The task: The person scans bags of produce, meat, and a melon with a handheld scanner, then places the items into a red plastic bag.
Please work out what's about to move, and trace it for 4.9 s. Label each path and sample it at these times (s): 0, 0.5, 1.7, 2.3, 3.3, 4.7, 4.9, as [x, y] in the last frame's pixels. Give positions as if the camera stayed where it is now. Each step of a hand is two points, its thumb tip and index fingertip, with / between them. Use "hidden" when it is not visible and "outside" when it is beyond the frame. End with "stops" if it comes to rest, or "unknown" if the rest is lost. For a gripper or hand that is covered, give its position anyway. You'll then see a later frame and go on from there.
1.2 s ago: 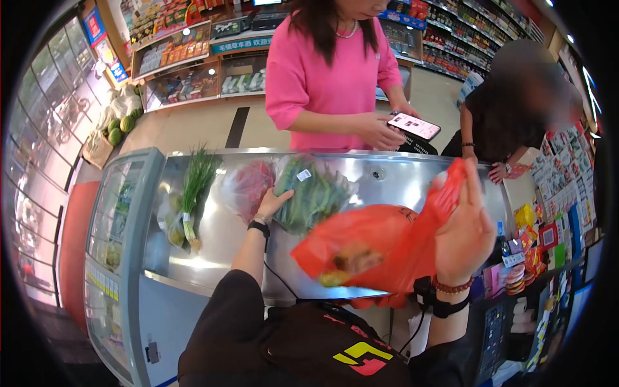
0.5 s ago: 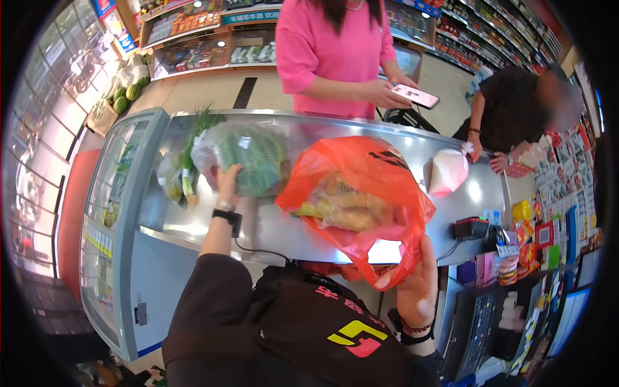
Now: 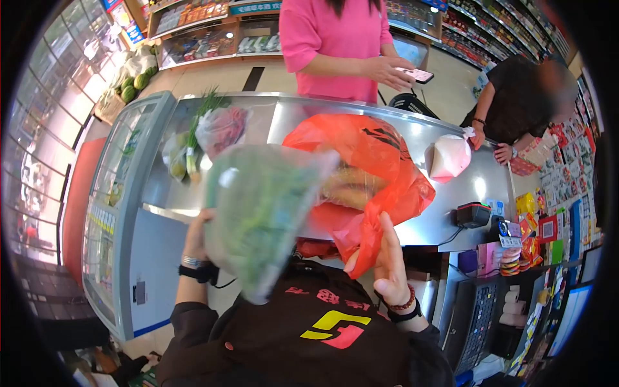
red plastic shopping bag: [366, 179] [360, 195] [334, 164] [351, 170] [373, 184] [374, 187] [367, 182]
clear bag of green vegetables: [261, 211] [338, 184] [366, 224] stops
clear bag of round green fruit: [176, 157] [176, 157] [176, 139] [168, 163] [353, 191] hidden hidden
clear bag of red meat: [224, 130] [224, 130] [224, 130] [224, 130] [224, 130] [375, 188] [375, 197]
left hand: [211, 210]/[223, 208] [366, 218]/[363, 203] [174, 151]/[173, 144] [160, 165]/[164, 167] [353, 168]/[361, 168] [369, 177]/[367, 177] [359, 187]/[356, 180]
right hand: [375, 286]/[382, 215] [371, 316]/[381, 244] [380, 212]/[395, 189] [406, 215]/[410, 206] [427, 232]/[433, 218] [418, 259]/[404, 241] [427, 260]/[413, 233]

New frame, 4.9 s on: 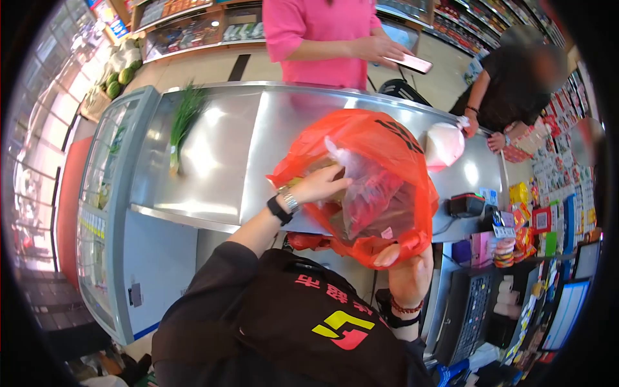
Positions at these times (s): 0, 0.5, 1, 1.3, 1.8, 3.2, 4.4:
red plastic shopping bag: [360, 182] [338, 158] [340, 161] [339, 178] [330, 196] [359, 167] [374, 181]
clear bag of red meat: [368, 192] [345, 180] stops
bunch of green onions: [184, 126] [183, 121] [192, 122] [186, 128] [186, 128] [224, 121] [340, 211]
left hand: [350, 182]/[347, 173] [181, 151]/[175, 151] [185, 163]/[179, 160] [193, 134]/[196, 132] [77, 263]/[72, 257] [243, 158]/[244, 149] [270, 134]/[271, 141]
right hand: [424, 265]/[409, 235] [431, 235]/[419, 202] [420, 238]/[409, 205] [417, 249]/[403, 221] [389, 251]/[380, 237] [389, 261]/[385, 235] [402, 236]/[392, 200]

